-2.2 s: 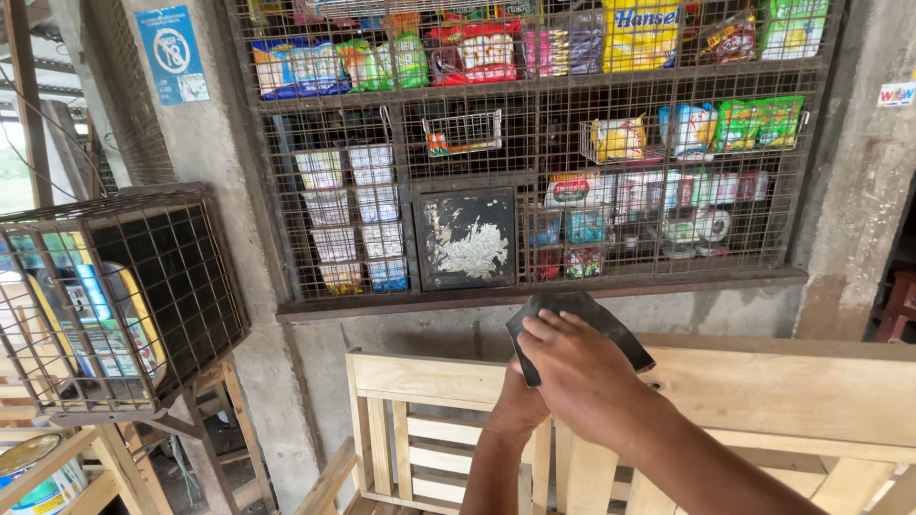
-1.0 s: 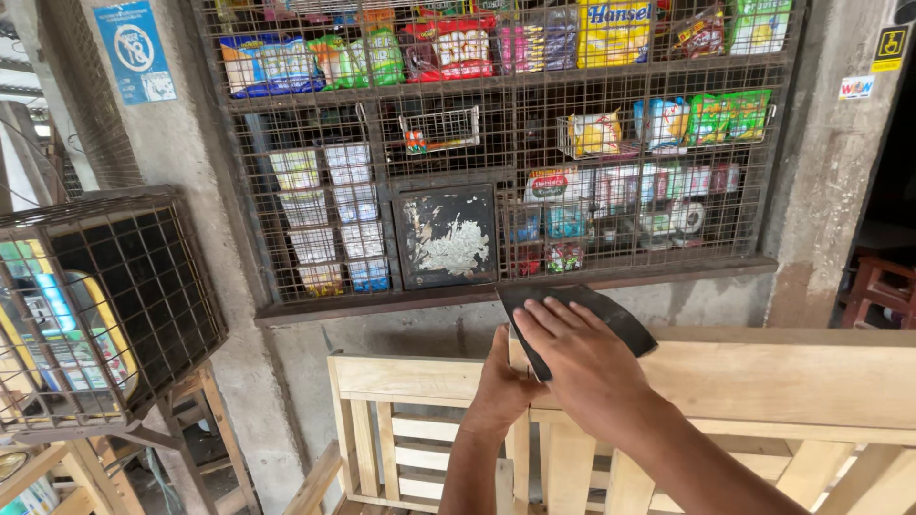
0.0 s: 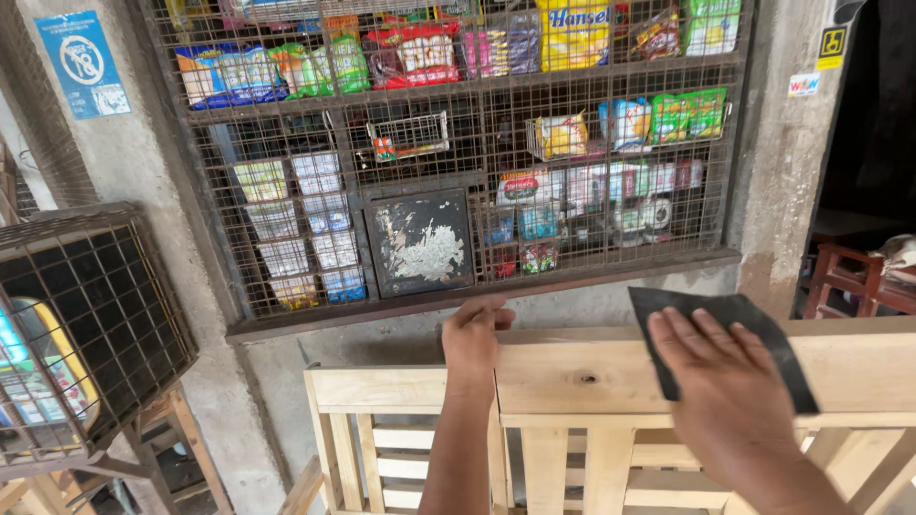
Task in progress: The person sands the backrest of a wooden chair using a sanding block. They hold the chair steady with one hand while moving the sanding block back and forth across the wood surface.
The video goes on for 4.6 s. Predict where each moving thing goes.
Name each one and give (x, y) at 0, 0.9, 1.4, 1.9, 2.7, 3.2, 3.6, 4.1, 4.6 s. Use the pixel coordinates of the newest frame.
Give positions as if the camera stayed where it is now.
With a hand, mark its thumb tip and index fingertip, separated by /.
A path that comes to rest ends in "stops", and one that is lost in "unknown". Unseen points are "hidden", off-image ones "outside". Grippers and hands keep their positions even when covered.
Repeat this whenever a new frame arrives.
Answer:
dark gray sandpaper sheet: (721, 348) (563, 348) (531, 333) (543, 337) (698, 351) (854, 338) (712, 347) (672, 344) (644, 351)
left hand: (487, 310)/(505, 298) (464, 340)/(478, 334) (465, 335)/(481, 337) (469, 338)/(484, 334) (455, 328)/(477, 333) (476, 322)/(486, 331) stops
right hand: (685, 385)/(650, 309) (511, 381)/(513, 335) (490, 356)/(494, 324) (493, 370)/(484, 311) (683, 368)/(629, 318) (776, 350)/(777, 287) (703, 408)/(661, 344) (658, 411)/(629, 349) (639, 408)/(604, 360)

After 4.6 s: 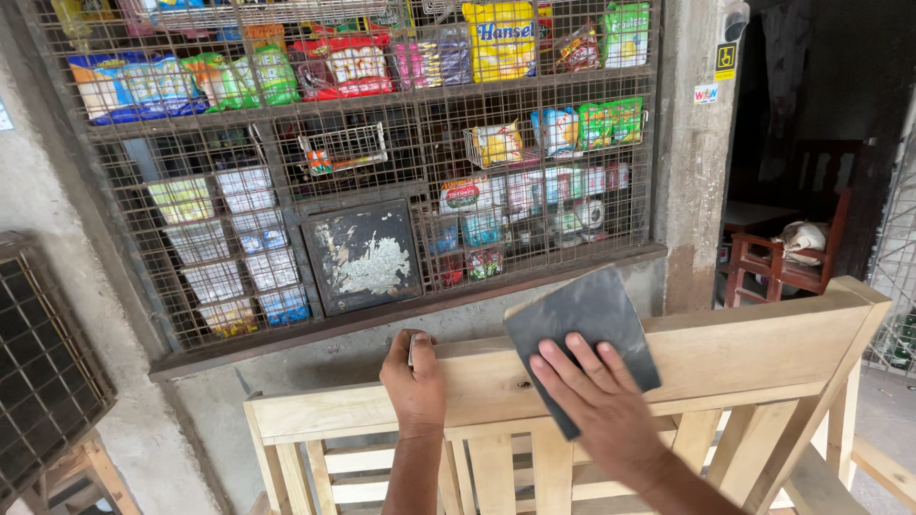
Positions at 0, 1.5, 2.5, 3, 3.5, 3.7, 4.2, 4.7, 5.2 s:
dark gray sandpaper sheet: (582, 348) (668, 333) (475, 351) (489, 346) (480, 348) (513, 348) (500, 347) (501, 335) (485, 347)
left hand: (418, 338)/(430, 344) (403, 338)/(429, 338) (402, 340)/(425, 325) (405, 338)/(423, 324) (415, 344)/(423, 325) (424, 345)/(421, 327) (418, 347)/(426, 329) (418, 341)/(429, 325) (422, 343)/(435, 324)
right hand: (582, 402)/(547, 360) (632, 378)/(616, 317) (467, 389)/(429, 351) (486, 388)/(445, 348) (480, 392)/(436, 353) (511, 396)/(463, 360) (495, 396)/(450, 362) (507, 379)/(454, 348) (483, 392)/(439, 360)

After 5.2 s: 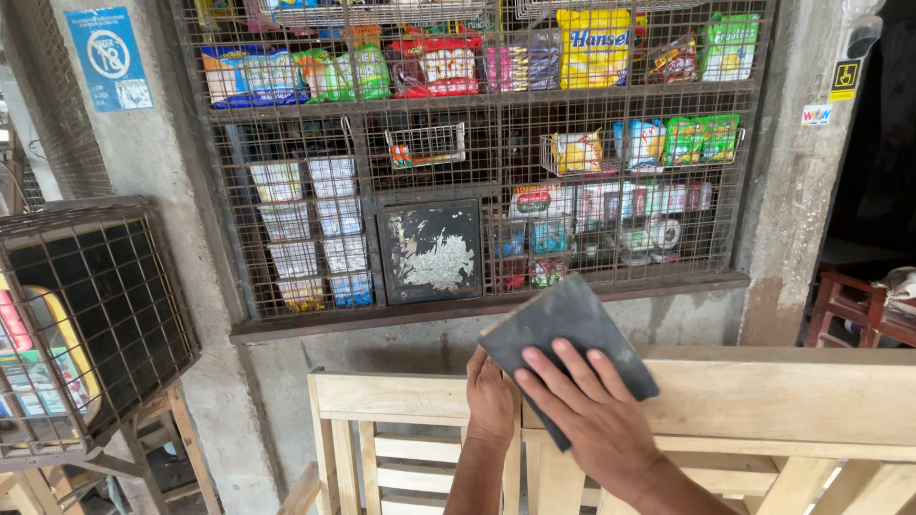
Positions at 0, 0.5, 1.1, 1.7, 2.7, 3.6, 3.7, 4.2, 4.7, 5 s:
dark gray sandpaper sheet: (568, 359) (582, 352) (580, 358) (544, 348) (541, 329) (523, 328) (523, 322) (529, 325) stops
left hand: (493, 345)/(507, 327) (492, 337)/(502, 320) (489, 341)/(500, 320) (487, 337)/(511, 323) (483, 334)/(482, 318) stops
right hand: (561, 405)/(519, 365) (576, 398)/(532, 358) (566, 404)/(530, 365) (531, 395)/(497, 351) (516, 360)/(496, 331) (494, 355)/(483, 345) (492, 349)/(481, 340) (499, 351)/(485, 337) (509, 363)/(490, 346) (503, 355)/(486, 332)

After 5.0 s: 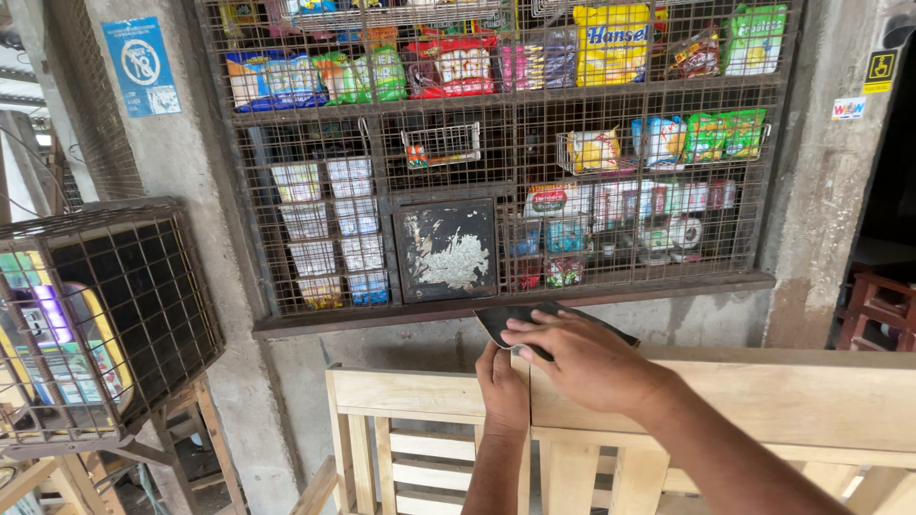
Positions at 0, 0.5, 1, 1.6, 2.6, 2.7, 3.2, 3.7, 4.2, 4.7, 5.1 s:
dark gray sandpaper sheet: (552, 329) (807, 370) (826, 379) (742, 374) (684, 378) (694, 383) (670, 359) (650, 362) (827, 378) (692, 380) (642, 379)
left hand: (498, 335)/(505, 320) (494, 339)/(509, 329) (534, 334)/(537, 348) (545, 327)/(544, 340) (554, 330)/(548, 342) (554, 327)/(550, 341) (554, 329)/(551, 342) (553, 330)/(550, 340) (549, 326)/(549, 328) (518, 314)/(530, 305) (496, 308)/(505, 311)
right hand: (523, 356)/(505, 333) (738, 384)/(714, 335) (779, 397)/(734, 335) (741, 435)/(687, 354) (652, 436)/(634, 367) (659, 438)/(636, 364) (656, 408)/(612, 336) (633, 427)/(596, 347) (756, 396)/(759, 339) (670, 420)/(630, 342) (638, 421)/(597, 355)

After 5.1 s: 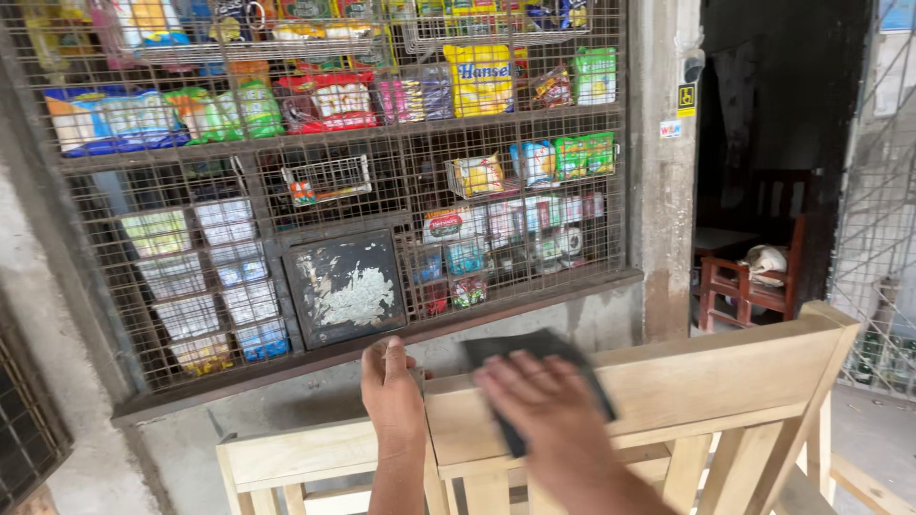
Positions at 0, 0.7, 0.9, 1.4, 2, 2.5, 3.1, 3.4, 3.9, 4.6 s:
dark gray sandpaper sheet: (537, 386) (675, 364) (754, 353) (753, 342) (734, 371) (705, 372) (651, 378) (669, 371) (710, 362) (760, 354)
left hand: (394, 341)/(405, 343) (558, 409)/(533, 378) (560, 410)/(531, 379) (559, 415)/(518, 386) (541, 411)/(518, 376) (547, 413)/(522, 362) (547, 411)/(523, 368) (547, 413)/(524, 366) (546, 411)/(522, 364) (542, 409)/(516, 358)
right hand: (540, 427)/(495, 372) (660, 385)/(628, 351) (690, 367)/(681, 326) (715, 368)/(702, 317) (697, 418)/(692, 356) (668, 413)/(665, 361) (610, 425)/(600, 370) (635, 424)/(620, 365) (675, 403)/(660, 351) (717, 370)/(690, 316)

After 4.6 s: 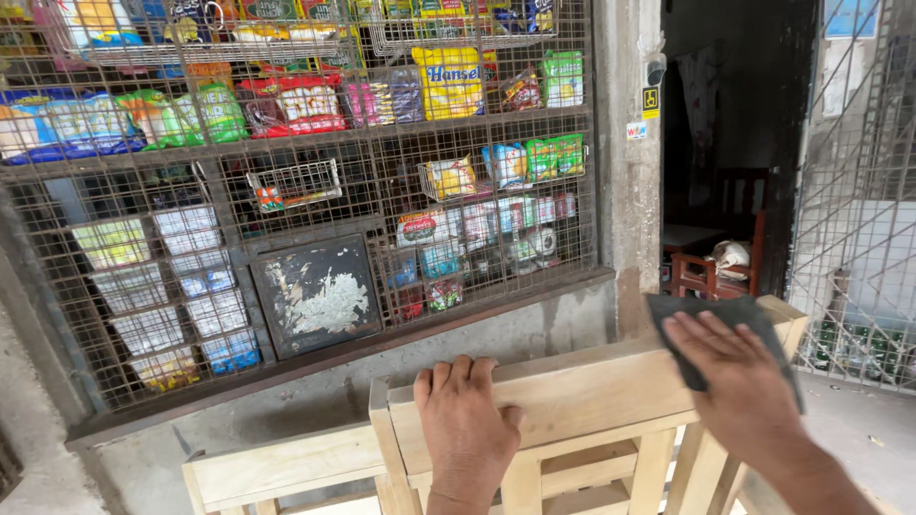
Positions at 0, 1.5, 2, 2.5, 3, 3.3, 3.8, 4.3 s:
dark gray sandpaper sheet: (723, 349) (766, 305) (767, 303) (760, 300) (813, 327) (833, 347) (841, 351) (845, 354)
left hand: (517, 411)/(490, 362) (637, 384)/(612, 351) (636, 389)/(612, 355) (631, 390)/(607, 355) (636, 386)/(612, 353) stops
right hand: (684, 366)/(657, 314) (777, 327)/(764, 306) (775, 324)/(767, 305) (767, 312)/(764, 292) (802, 292)/(820, 308) (830, 304)/(846, 311) (852, 310)/(845, 321) (856, 309)/(852, 321)

